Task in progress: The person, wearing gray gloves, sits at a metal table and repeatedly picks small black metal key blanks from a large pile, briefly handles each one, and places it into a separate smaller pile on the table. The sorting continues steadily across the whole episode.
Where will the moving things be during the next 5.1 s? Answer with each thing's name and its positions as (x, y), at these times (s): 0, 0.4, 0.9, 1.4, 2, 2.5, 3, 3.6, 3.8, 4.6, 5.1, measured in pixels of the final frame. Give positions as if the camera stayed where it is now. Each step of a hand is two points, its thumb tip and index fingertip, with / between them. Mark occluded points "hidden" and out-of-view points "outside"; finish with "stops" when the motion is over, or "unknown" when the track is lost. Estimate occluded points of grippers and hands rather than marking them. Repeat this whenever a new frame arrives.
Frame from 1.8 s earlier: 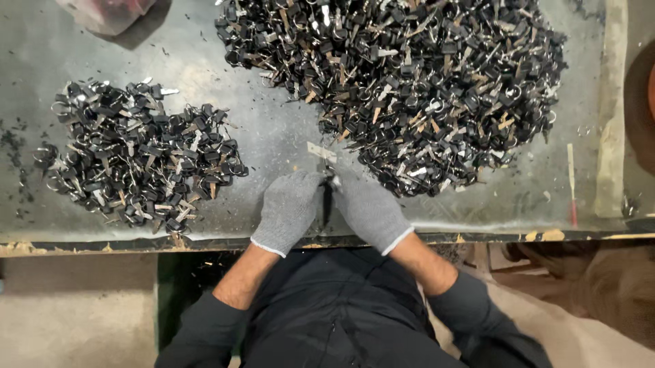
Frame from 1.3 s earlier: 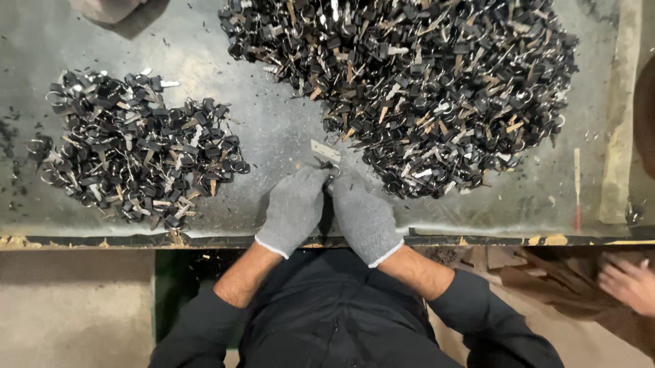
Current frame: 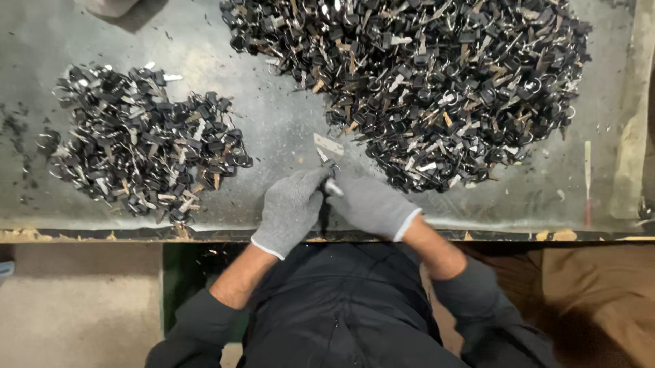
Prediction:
small tape-wrapped trimming knife: (334, 188) (344, 179) (354, 179) (341, 180) (340, 176) (336, 181) (338, 171) (337, 187) (346, 182) (342, 175) (339, 175)
left hand: (314, 192)/(325, 171) (323, 195)/(326, 175) (335, 175)/(329, 165) (320, 183)/(323, 173) (324, 184)/(327, 174) (320, 183)/(334, 164) (320, 182)/(321, 160) (325, 194)/(321, 191) (328, 190)/(326, 186) (324, 185)/(321, 182) (321, 184)/(317, 181)
right hand: (325, 201)/(337, 188) (340, 191)/(351, 175) (357, 201)/(361, 195) (333, 196)/(346, 185) (349, 184)/(354, 173) (335, 193)/(341, 171) (332, 187)/(336, 167) (345, 193)/(354, 188) (353, 193)/(360, 163) (344, 189)/(353, 156) (338, 185)/(351, 172)

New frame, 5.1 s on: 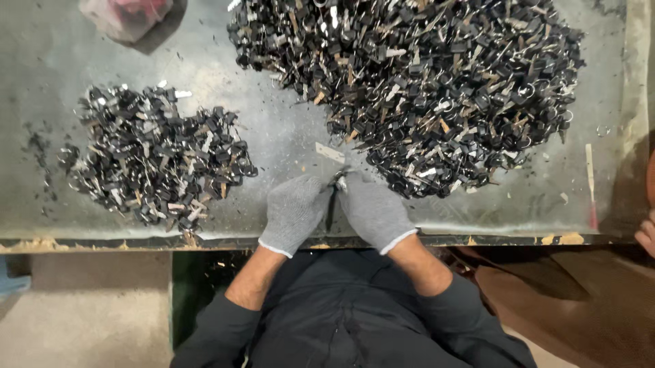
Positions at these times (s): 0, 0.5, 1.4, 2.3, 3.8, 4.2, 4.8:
black-headed keys on a ring: (339, 176) (250, 130) stops
black-headed keys on a ring: hidden hidden (338, 219) (332, 176) stops
small tape-wrapped trimming knife: (343, 184) (370, 185) (362, 207) (348, 198) (345, 190) (339, 191) (340, 193)
left hand: (325, 193)/(322, 190) (340, 145)/(336, 127) (339, 233)/(346, 218) (330, 196)/(314, 173) (326, 203)/(325, 192) (324, 199)/(325, 188) (322, 200)/(324, 189)
right hand: (342, 194)/(355, 181) (355, 193)/(369, 183) (345, 235)/(349, 205) (343, 211)/(356, 177) (341, 204)/(347, 182) (343, 200)/(355, 183) (347, 195)/(360, 166)

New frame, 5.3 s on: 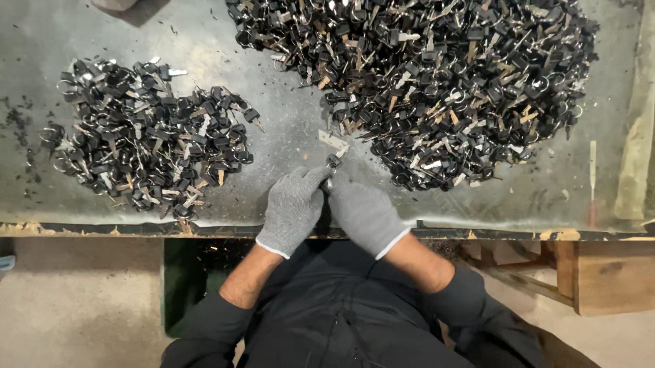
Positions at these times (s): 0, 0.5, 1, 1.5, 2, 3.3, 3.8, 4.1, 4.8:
black-headed keys on a ring: (333, 164) (334, 173) (330, 182) (326, 164) (330, 169) (334, 166) (327, 164) (327, 163) (336, 165)
small tape-wrapped trimming knife: (331, 183) (337, 193) (333, 212) (345, 182) (338, 181) (338, 173) (336, 176) (340, 162) (341, 176)
left hand: (316, 191)/(325, 169) (323, 194)/(317, 188) (322, 188)/(333, 157) (326, 184)/(322, 168) (323, 187)/(323, 176) (320, 183)/(324, 169) (318, 184)/(316, 154) (318, 184)/(319, 162) (323, 187)/(320, 184)
right hand: (334, 195)/(345, 183) (345, 205)/(347, 186) (336, 227)/(339, 202) (342, 194)/(350, 170) (338, 196)/(348, 172) (346, 179)/(356, 167) (346, 185)/(346, 163) (333, 183)/(343, 171) (334, 187)/(343, 182)

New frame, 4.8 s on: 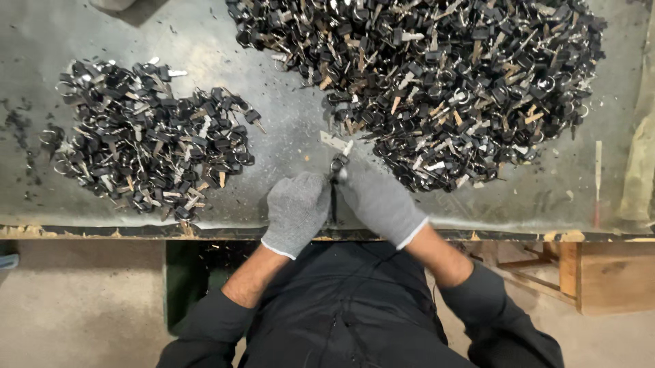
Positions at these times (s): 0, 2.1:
small tape-wrapped trimming knife: (343, 176) (357, 187)
left hand: (325, 187)/(321, 185) (266, 251)/(248, 235)
right hand: (336, 188)/(345, 182) (349, 195)/(359, 171)

